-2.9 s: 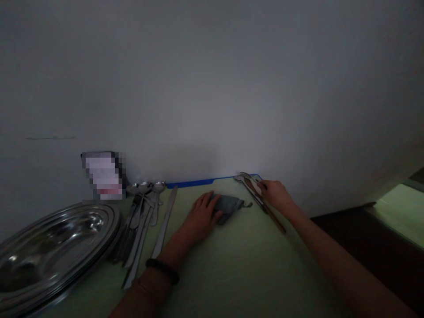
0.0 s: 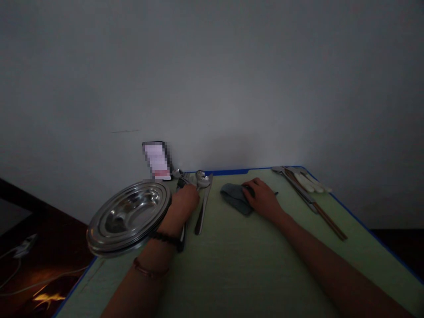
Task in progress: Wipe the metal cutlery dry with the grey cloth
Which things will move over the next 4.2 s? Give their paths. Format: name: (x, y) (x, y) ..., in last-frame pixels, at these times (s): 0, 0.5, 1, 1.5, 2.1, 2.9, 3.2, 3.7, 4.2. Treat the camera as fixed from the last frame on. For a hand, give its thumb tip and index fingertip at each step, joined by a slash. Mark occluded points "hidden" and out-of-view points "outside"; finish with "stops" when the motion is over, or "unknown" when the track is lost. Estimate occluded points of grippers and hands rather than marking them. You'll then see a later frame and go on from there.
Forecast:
grey cloth: (236, 198) (236, 198) (236, 198) (240, 184) (263, 173) (245, 188) (239, 183) (245, 194) (244, 186)
round-bowled metal spoon: hidden hidden (215, 184) (223, 187) (221, 185) (228, 189) (229, 193) (232, 209) (224, 190)
right hand: (245, 189)/(242, 187) (246, 188)/(243, 187) (246, 188)/(244, 184) (247, 189)/(244, 184) (267, 172)/(260, 176) (252, 181)/(249, 177) (253, 183)/(244, 183) (242, 190)/(242, 184) (263, 173)/(258, 169)

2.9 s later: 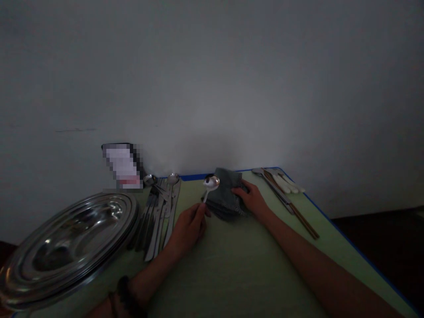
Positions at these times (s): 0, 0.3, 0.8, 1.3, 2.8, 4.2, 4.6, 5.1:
grey cloth: (225, 194) (218, 190) (225, 202) (224, 193) (225, 208) (229, 192) (225, 201) (231, 190)
round-bowled metal spoon: (205, 199) (207, 202) (210, 221) (202, 199) (210, 201) (215, 207) (212, 216) (217, 212)
left hand: (206, 204)/(209, 216) (209, 206)/(211, 218) (217, 219)/(218, 230) (204, 205)/(208, 210) (210, 209)/(211, 220) (212, 216)/(214, 225) (214, 218)/(214, 229) (216, 221)/(213, 235)
right hand: (232, 187)/(229, 182) (232, 191)/(223, 191) (221, 198)/(221, 191) (242, 178)/(238, 174) (231, 189)/(229, 178) (244, 183)/(236, 187) (227, 204)/(223, 192) (234, 183)/(230, 183)

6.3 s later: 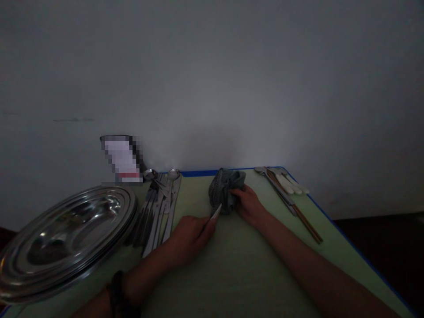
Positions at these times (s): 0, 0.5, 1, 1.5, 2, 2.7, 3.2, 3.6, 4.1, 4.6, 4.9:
grey cloth: (225, 189) (230, 190) (228, 189) (230, 191) (229, 189) (236, 186) (227, 188) (231, 186) stops
round-bowled metal spoon: (219, 208) (219, 209) (219, 207) (220, 207) (217, 199) (226, 204) (217, 203) (221, 210) (219, 201) stops
left hand: (217, 222)/(208, 241) (216, 223)/(207, 241) (214, 221)/(209, 236) (214, 220)/(206, 239) (208, 205)/(206, 225) (217, 224)/(208, 222) (215, 216)/(213, 224) (216, 235)/(210, 242) (215, 214)/(211, 230) (209, 213)/(205, 231) (210, 209)/(207, 229)
right hand: (228, 191)/(230, 182) (234, 180)/(227, 180) (228, 186)/(231, 179) (236, 178)/(228, 181) (231, 183)/(227, 179) (241, 175)/(236, 175) (229, 182)/(226, 180) (235, 178)/(231, 176) (232, 180)/(228, 180) (237, 176)/(234, 174) (236, 176)/(233, 175)

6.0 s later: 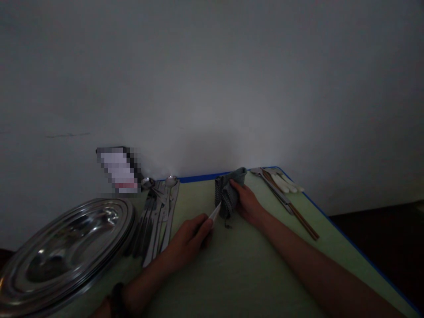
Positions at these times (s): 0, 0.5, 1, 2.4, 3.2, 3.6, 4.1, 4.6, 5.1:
grey cloth: (229, 191) (230, 196) (232, 193) (224, 199) (218, 209) (213, 208) (215, 209) (214, 212) (223, 193)
round-bowled metal spoon: (218, 207) (217, 202) (221, 205) (217, 210) (204, 194) (201, 192) (194, 191) (191, 189) (209, 194)
left hand: (213, 220)/(209, 237) (206, 214)/(206, 232) (211, 218)/(207, 233) (211, 228)/(214, 217) (207, 210)/(206, 212) (205, 208)/(206, 208) (200, 206)/(194, 202) (196, 202)/(190, 200) (204, 209)/(209, 213)
right hand: (230, 181)/(227, 181) (232, 192)/(231, 186) (240, 184)/(236, 182) (230, 192)/(228, 187) (226, 200)/(222, 194) (220, 204)/(214, 192) (229, 190)/(223, 184) (221, 195)/(218, 190) (239, 178)/(228, 182)

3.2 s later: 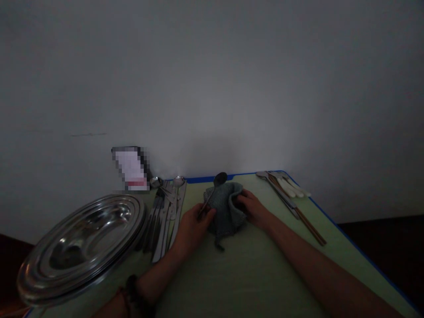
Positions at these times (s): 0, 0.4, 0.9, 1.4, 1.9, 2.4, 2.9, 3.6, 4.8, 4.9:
grey cloth: (226, 209) (221, 208) (223, 209) (222, 212) (231, 193) (233, 198) (229, 202) stops
round-bowled metal spoon: (212, 193) (209, 192) (202, 191) (200, 188) (217, 193) (221, 200) (220, 210) (218, 218) stops
left hand: (215, 209)/(214, 211) (213, 207)/(213, 208) (209, 205)/(202, 201) (205, 201)/(199, 199) (213, 208)/(217, 213) (217, 213)/(221, 224) (218, 219)/(222, 227) (219, 221)/(219, 230) stops
right hand: (233, 200)/(230, 195) (228, 204)/(222, 193) (237, 191)/(230, 185) (229, 196)/(225, 191) (246, 180)/(235, 183) (236, 197)/(232, 192) (232, 200)/(230, 192) (232, 192)/(228, 192) unknown

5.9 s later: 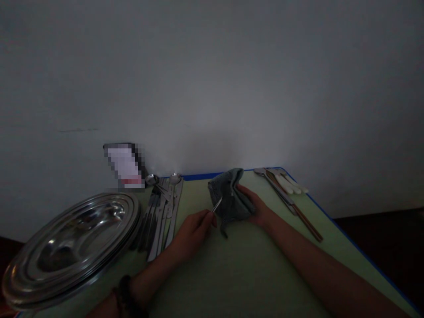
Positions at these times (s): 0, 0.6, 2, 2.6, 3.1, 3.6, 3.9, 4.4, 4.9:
grey cloth: (231, 196) (236, 193) (231, 193) (228, 192) (225, 194) (220, 194) (231, 186) (237, 188) (238, 190)
round-bowled metal spoon: (218, 204) (222, 210) (218, 209) (216, 208) (214, 215) (201, 187) (207, 186) (221, 200) (222, 194)
left hand: (213, 212)/(214, 227) (220, 222)/(215, 239) (215, 217)/(205, 239) (217, 219)/(211, 240) (223, 226)/(217, 236) (208, 207)/(207, 213) (202, 204)/(208, 213) (210, 211)/(214, 225) (209, 207)/(213, 223)
right hand: (234, 184)/(228, 189) (237, 177)/(229, 183) (233, 184)/(231, 185) (232, 183)/(228, 187) (226, 180)/(223, 185) (224, 182)/(222, 188) (241, 173)/(231, 175) (244, 172)/(230, 177) (247, 168)/(228, 169)

